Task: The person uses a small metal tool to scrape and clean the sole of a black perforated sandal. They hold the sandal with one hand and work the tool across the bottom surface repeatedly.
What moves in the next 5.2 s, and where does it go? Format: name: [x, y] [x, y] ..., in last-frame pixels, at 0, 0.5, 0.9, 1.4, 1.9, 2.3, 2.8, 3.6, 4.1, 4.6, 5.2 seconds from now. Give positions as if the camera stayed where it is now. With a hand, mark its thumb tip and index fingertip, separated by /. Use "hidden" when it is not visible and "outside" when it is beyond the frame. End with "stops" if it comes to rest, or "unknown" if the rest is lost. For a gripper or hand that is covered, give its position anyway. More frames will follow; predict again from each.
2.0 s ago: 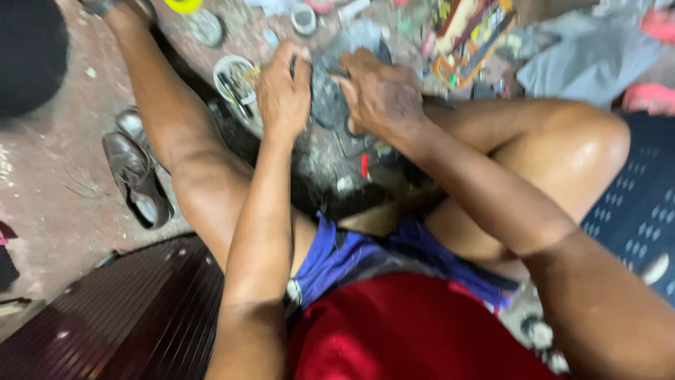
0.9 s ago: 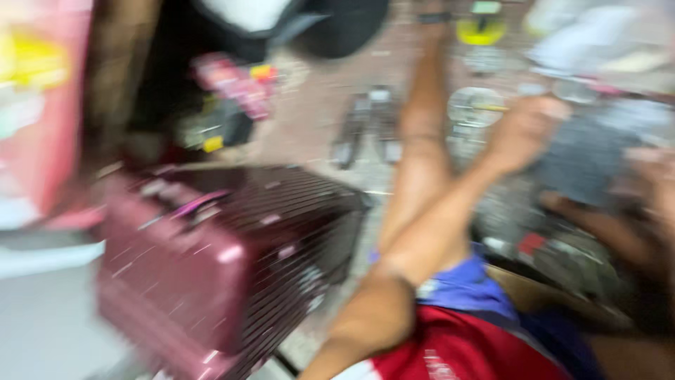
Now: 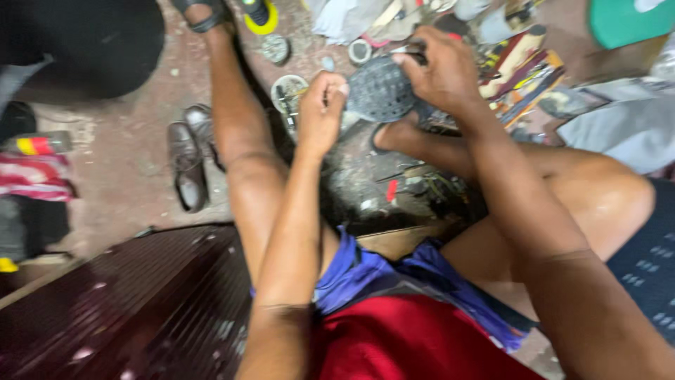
black perforated sandal sole: [378, 90] [381, 90] [377, 90] [380, 92] [385, 93] [385, 94] [384, 95] [384, 96] [382, 96] [386, 100] [391, 101]
metal scissors: [424, 51] [414, 90] [411, 73] [417, 78] [427, 89] [414, 88] [411, 100] [418, 81] [426, 85] [429, 97] [433, 80]
left hand: [344, 90]/[343, 89] [350, 82]/[344, 83] [357, 81]/[354, 81] [362, 80]/[359, 82] [362, 76]/[362, 77] [368, 78]/[364, 80] [367, 81]/[361, 84] [367, 81]/[364, 84] [368, 82]/[363, 86] [369, 79]/[365, 81] [369, 86]/[366, 87]
right hand: [397, 59]/[415, 48] [392, 97]/[402, 78] [378, 89]/[388, 73] [386, 94]/[393, 79] [388, 94]/[396, 81] [394, 99]/[400, 87] [391, 101]/[400, 89] [387, 95]/[396, 80] [390, 100]/[397, 86] [390, 102]/[395, 88] [397, 89]/[406, 74]

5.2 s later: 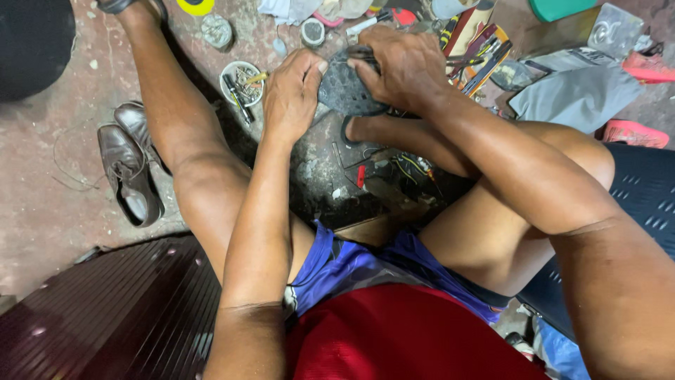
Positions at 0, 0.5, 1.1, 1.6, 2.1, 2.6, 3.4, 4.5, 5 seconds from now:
black perforated sandal sole: [347, 83] [344, 82] [345, 78] [348, 51] [349, 49] [354, 52] [354, 53] [355, 53] [359, 49]
metal scissors: [390, 57] [400, 69] [370, 63] [373, 83] [370, 87] [368, 94] [374, 98] [365, 75] [375, 90]
left hand: [320, 68]/[317, 69] [321, 59]/[317, 59] [317, 63]/[312, 68] [305, 73]/[310, 35] [341, 98]/[329, 40] [345, 95]/[334, 37] [346, 100]/[336, 39] stops
right hand: [352, 70]/[359, 51] [350, 77]/[356, 54] [359, 72]/[366, 51] [353, 81]/[362, 58] [349, 81]/[353, 67] [351, 80]/[353, 60] [359, 85]/[360, 72] [356, 83]/[358, 61] [359, 85]/[360, 71]

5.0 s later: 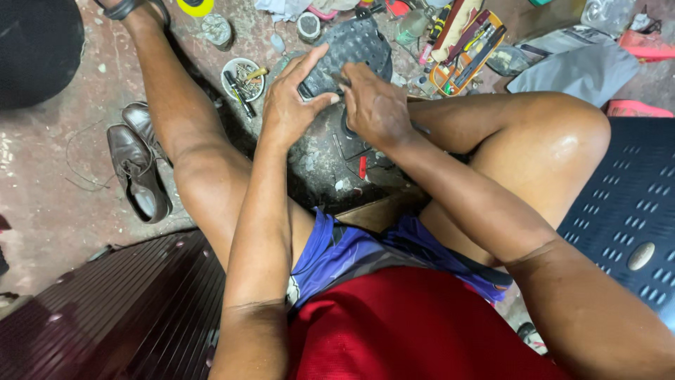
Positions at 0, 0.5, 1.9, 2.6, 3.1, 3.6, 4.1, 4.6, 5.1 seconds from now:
black perforated sandal sole: [346, 55] [346, 62] [333, 60] [330, 57] [330, 60] [332, 53] [334, 56] [324, 43] [328, 46]
metal scissors: [364, 93] [367, 98] [350, 81] [344, 75] [354, 85] [357, 92] [356, 89] [359, 74] [361, 90]
left hand: [340, 104]/[326, 44] [337, 111]/[325, 53] [297, 57]/[292, 59] [299, 50]/[295, 59] [298, 51]/[295, 61] [298, 45]/[295, 56] [295, 49]/[294, 57] [300, 49]/[288, 57] [305, 47]/[291, 56]
right hand: [348, 89]/[349, 75] [348, 95]/[348, 79] [332, 90]/[337, 78] [335, 81]/[335, 65] [330, 80]/[330, 61] [328, 90]/[331, 74] [333, 89]/[342, 76] [342, 69]/[350, 56] [337, 80]/[341, 60]

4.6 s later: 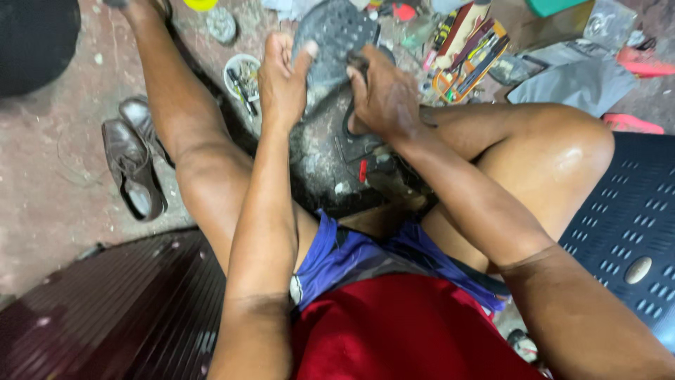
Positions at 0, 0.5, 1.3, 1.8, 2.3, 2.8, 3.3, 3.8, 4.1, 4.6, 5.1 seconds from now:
black perforated sandal sole: [334, 40] [338, 44] [341, 42] [340, 47] [336, 57] [329, 91] [336, 106] [323, 102] [286, 93] [292, 89] [285, 75]
metal scissors: [369, 74] [369, 90] [365, 90] [368, 99] [388, 92] [379, 93] [381, 97] [385, 80] [374, 79] [364, 73] [343, 106]
left hand: [309, 45]/[296, 51] [315, 43]/[300, 51] [317, 46]/[300, 56] [314, 57]/[299, 63] [310, 65]/[294, 76] [329, 104]/[308, 89] [322, 80]/[318, 80] [298, 95]/[322, 44] [305, 90]/[322, 39] [285, 87]/[313, 36] [221, 91]/[290, 17]
right hand: [352, 68]/[361, 55] [347, 78]/[352, 59] [346, 88]/[352, 77] [353, 95]/[358, 84] [376, 75]/[378, 63] [353, 84]/[374, 79] [355, 105]/[365, 86] [362, 80]/[373, 46] [360, 69]/[374, 55] [343, 72]/[355, 63] [318, 107]/[323, 87]

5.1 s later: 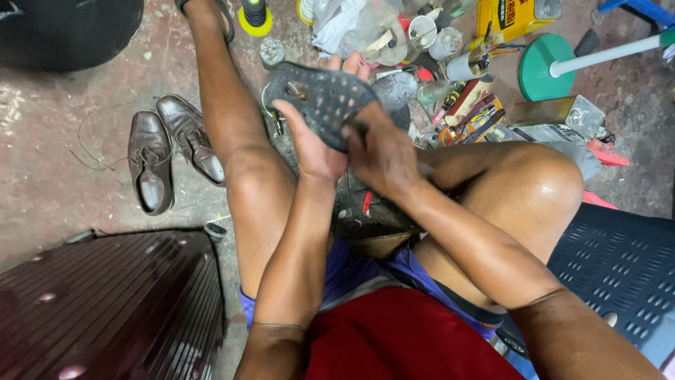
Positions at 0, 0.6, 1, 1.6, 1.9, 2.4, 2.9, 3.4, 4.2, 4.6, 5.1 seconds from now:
black perforated sandal sole: [325, 101] [310, 103] [321, 105] [320, 107] [327, 105] [327, 102] [328, 106] [323, 106] [320, 112] [320, 108] [322, 99]
metal scissors: [369, 135] [366, 122] [355, 122] [353, 146] [355, 141] [349, 128] [356, 124] [349, 138] [363, 114] [354, 125] [350, 126]
left hand: [270, 103]/[337, 57] [250, 109]/[310, 53] [277, 110]/[332, 57] [269, 116]/[330, 57] [274, 116]/[334, 59] [265, 119]/[334, 62] [252, 115]/[331, 58] [246, 114]/[316, 52] [272, 102]/[332, 57] [272, 106]/[330, 54] [263, 105]/[327, 54]
right hand: [348, 132]/[355, 116] [348, 125]/[358, 119] [337, 120]/[343, 109] [331, 134]/[340, 126] [334, 133]/[341, 123] [333, 131]/[339, 117] [337, 128]/[346, 116] [328, 135]/[336, 125] [346, 116]/[351, 104] [338, 125]/[344, 114] [331, 131]/[333, 115]

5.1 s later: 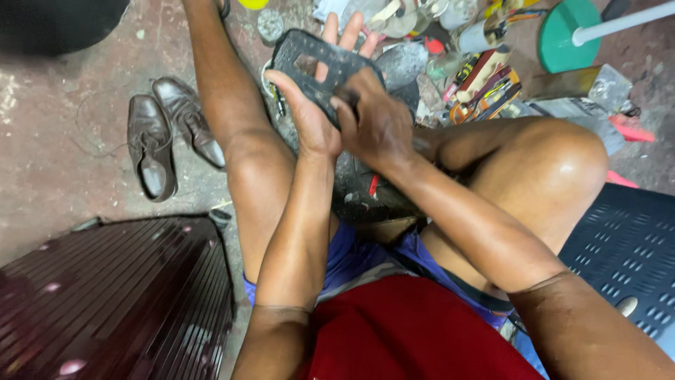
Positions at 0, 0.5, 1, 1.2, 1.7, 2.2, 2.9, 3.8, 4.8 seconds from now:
black perforated sandal sole: [327, 74] [334, 93] [340, 94] [340, 96] [340, 93] [339, 100] [339, 98] [333, 94] [317, 81]
metal scissors: [356, 103] [383, 86] [380, 86] [384, 95] [387, 88] [390, 92] [381, 97] [372, 106] [376, 88]
left hand: [263, 80]/[333, 24] [299, 71]/[347, 27] [322, 70]/[361, 36] [317, 67]/[364, 40] [313, 70]/[364, 40] [301, 73]/[357, 42] [301, 74]/[354, 45] [279, 75]/[344, 26] [263, 71]/[306, 29]
right hand: [335, 109]/[338, 91] [369, 79]/[377, 69] [367, 80]/[377, 74] [366, 88]/[371, 77] [364, 81]/[374, 75] [369, 81]/[380, 80] [362, 97]/[369, 90] [354, 101]/[363, 99] [363, 84]/[372, 77]

